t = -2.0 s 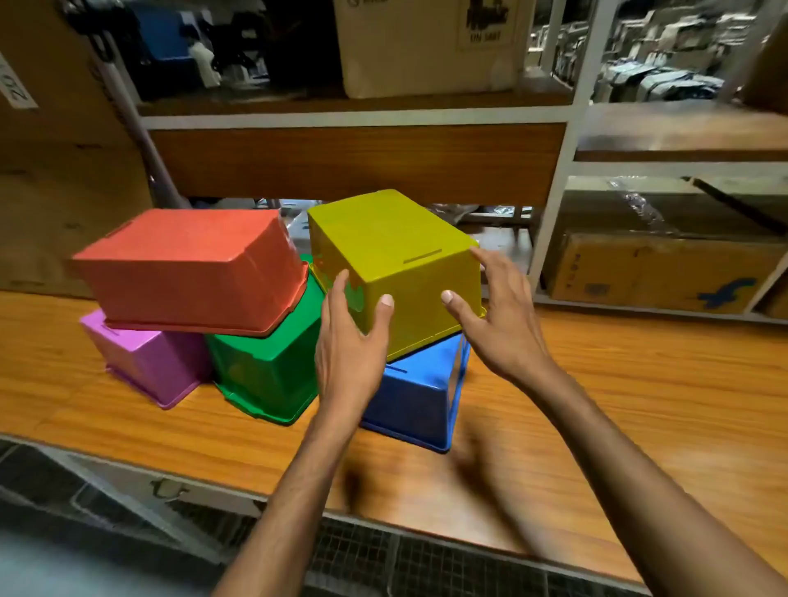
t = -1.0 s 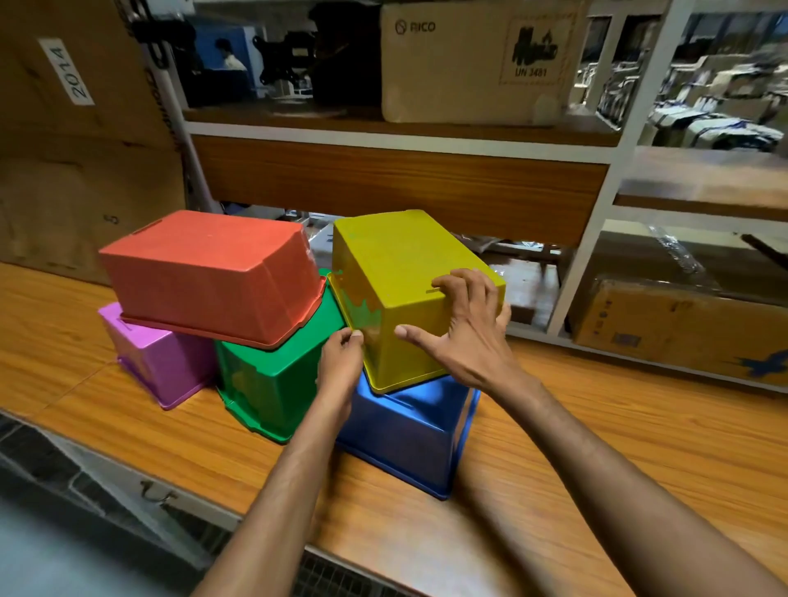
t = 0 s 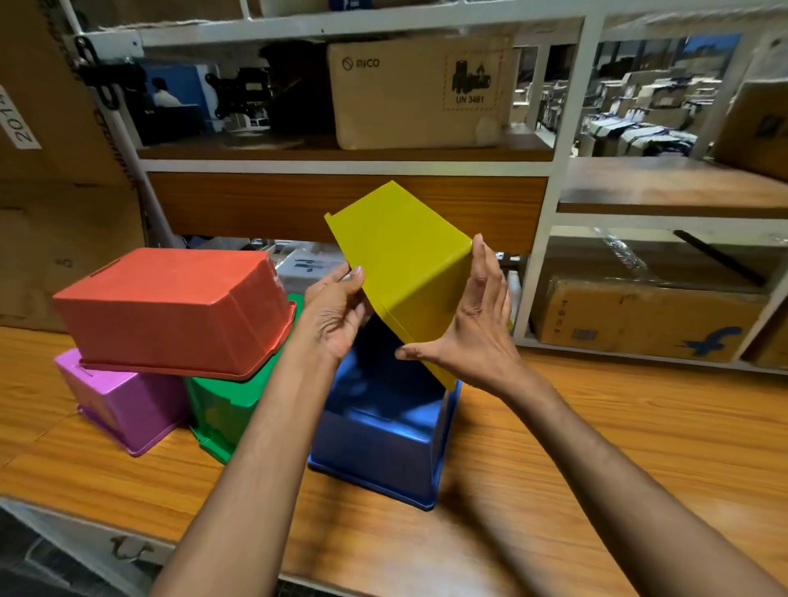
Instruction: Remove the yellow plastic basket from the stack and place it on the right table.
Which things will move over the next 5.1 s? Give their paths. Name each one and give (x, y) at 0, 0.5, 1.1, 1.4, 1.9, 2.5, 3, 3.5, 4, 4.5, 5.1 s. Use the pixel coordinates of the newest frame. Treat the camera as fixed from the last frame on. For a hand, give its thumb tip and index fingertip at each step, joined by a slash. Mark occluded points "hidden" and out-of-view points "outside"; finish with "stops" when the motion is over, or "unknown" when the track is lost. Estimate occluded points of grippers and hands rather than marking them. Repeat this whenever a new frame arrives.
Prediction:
yellow plastic basket: (404, 268) (435, 243) (423, 241) (416, 235) (458, 235) (674, 480) outside outside outside outside outside
left hand: (366, 278)/(366, 267) (361, 279)/(361, 276) (364, 290)/(359, 270) (358, 278)/(358, 256) (391, 304)/(386, 256) (599, 383)/(611, 394) outside outside outside outside outside
right hand: (394, 348)/(477, 238) (453, 268)/(555, 230) (495, 280)/(559, 241) (506, 266)/(524, 227) (568, 291)/(576, 254) outside outside unknown

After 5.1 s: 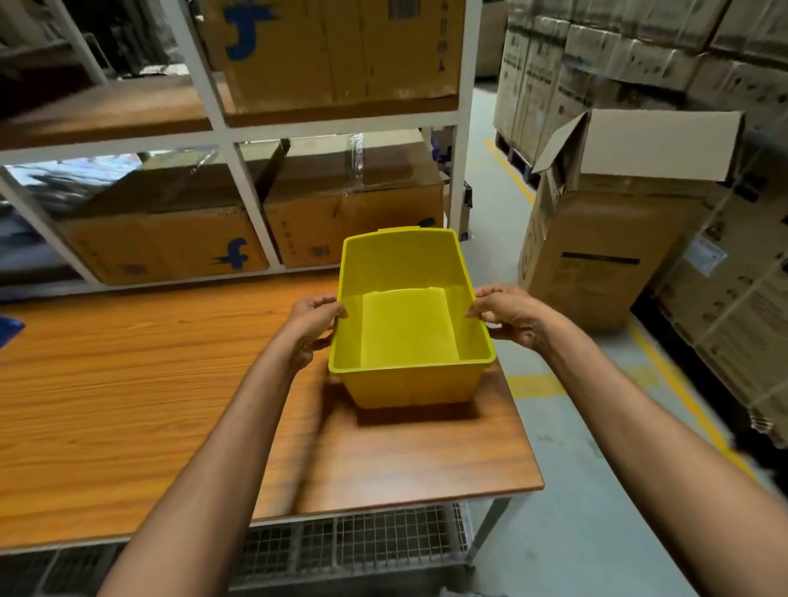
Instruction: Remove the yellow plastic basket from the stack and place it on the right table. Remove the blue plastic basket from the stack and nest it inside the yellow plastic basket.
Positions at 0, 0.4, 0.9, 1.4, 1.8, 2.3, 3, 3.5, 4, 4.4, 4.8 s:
yellow plastic basket: (410, 320) (411, 320) (412, 315) (408, 313) (406, 293) stops
blue plastic basket: (7, 330) (7, 330) (7, 330) (7, 330) (7, 330) (7, 330) (7, 330) (7, 330) (7, 330) (7, 330) outside
left hand: (343, 316)/(350, 299) (343, 314)/(349, 300) (341, 327)/(342, 312) (341, 325)/(340, 309) (319, 350)/(298, 320) outside/(158, 578) outside outside outside outside outside
right hand: (465, 319)/(462, 300) (463, 319)/(461, 303) (468, 319)/(480, 294) (472, 328)/(479, 300) (448, 333)/(455, 293) (285, 588)/(286, 521) outside outside outside outside outside

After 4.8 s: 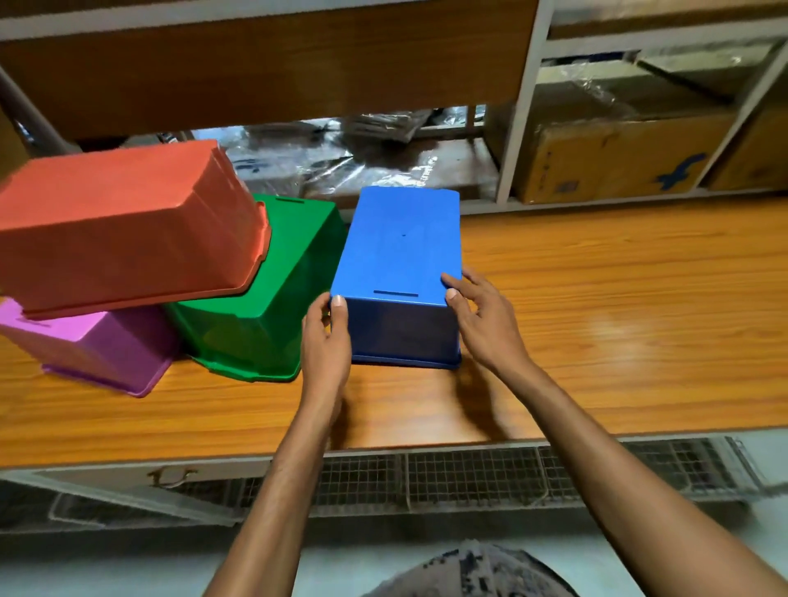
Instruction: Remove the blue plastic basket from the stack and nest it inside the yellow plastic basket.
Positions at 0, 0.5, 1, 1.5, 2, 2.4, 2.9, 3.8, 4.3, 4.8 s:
blue plastic basket: (399, 273) (433, 255) (458, 251) (481, 265) (485, 273) (519, 290) (499, 245) (524, 261) (645, 376) outside
left hand: (337, 297)/(331, 289) (398, 250)/(359, 237) (408, 255)/(381, 246) (448, 250)/(453, 242) (393, 289)/(392, 280) (441, 297)/(439, 300) (436, 253)/(428, 227) (451, 294)/(446, 243) (569, 316)/(586, 301) outside
right hand: (454, 293)/(446, 278) (518, 301)/(507, 280) (538, 286)/(523, 263) (534, 220)/(531, 210) (462, 219)/(481, 220) (548, 233)/(541, 224) (606, 255)/(595, 235) (635, 319)/(647, 257) outside outside

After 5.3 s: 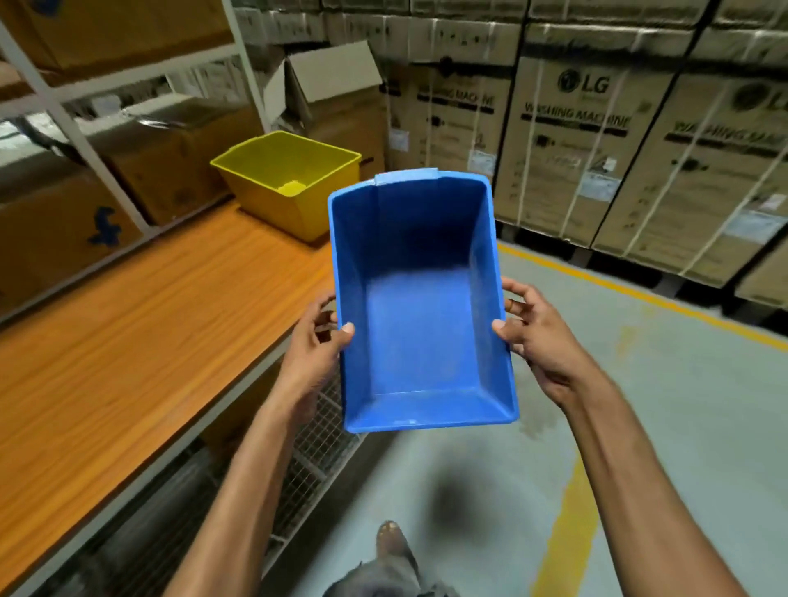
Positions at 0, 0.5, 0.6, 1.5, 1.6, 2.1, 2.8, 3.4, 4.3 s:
blue plastic basket: (420, 302) (420, 136) (407, 110) (283, 63) (281, 78) (291, 127) (300, 150) (286, 66) (317, 55)
left hand: (354, 325)/(344, 290) (365, 172)/(346, 135) (354, 153)/(334, 117) (246, 94)/(224, 74) (244, 103)/(222, 84) (256, 141)/(245, 132) (260, 154)/(258, 156) (237, 56)/(233, 58) (268, 44)/(259, 46)
right hand: (499, 330)/(493, 287) (485, 165)/(484, 119) (472, 140)/(469, 98) (337, 77)/(322, 50) (330, 82)/(314, 59) (325, 115)/(310, 107) (329, 132)/(317, 132) (315, 56)/(320, 54) (338, 30)/(324, 1)

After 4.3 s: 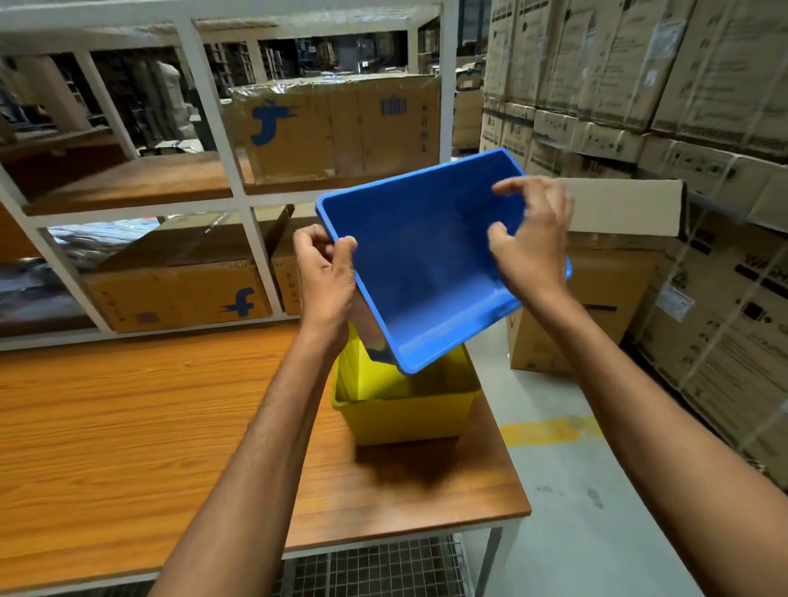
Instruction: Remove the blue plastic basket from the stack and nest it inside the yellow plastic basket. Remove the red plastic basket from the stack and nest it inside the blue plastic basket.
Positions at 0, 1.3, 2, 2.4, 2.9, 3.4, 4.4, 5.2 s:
blue plastic basket: (433, 259) (375, 239) (397, 285) (398, 320) (400, 332) (396, 332) (396, 428) hidden
left hand: (351, 237)/(337, 237) (279, 211)/(293, 214) (329, 260)/(330, 253) (337, 295)/(339, 294) (339, 321)/(340, 311) (332, 327)/(329, 312) outside outside
right hand: (499, 228)/(496, 187) (460, 235)/(440, 196) (461, 258)/(454, 247) (452, 295)/(446, 289) (450, 310)/(449, 303) (463, 322)/(464, 307) outside outside

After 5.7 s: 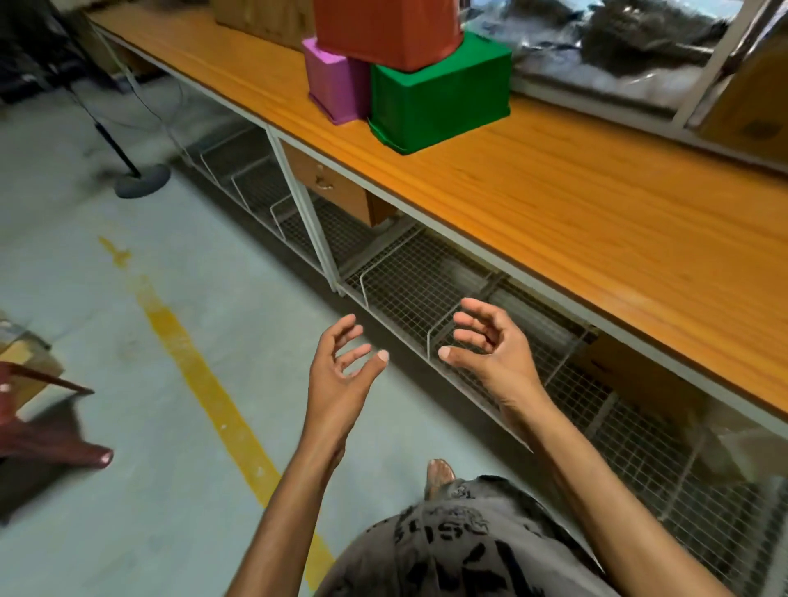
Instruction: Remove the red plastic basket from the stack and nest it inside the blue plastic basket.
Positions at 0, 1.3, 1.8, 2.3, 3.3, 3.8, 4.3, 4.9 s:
red plastic basket: (388, 30) (388, 30) (399, 36) (402, 22) outside outside outside (437, 19)
left hand: (383, 354)/(358, 319) (341, 57)/(345, 37) outside outside outside outside outside outside
right hand: (442, 355)/(465, 305) (381, 23)/outside outside outside outside outside outside outside

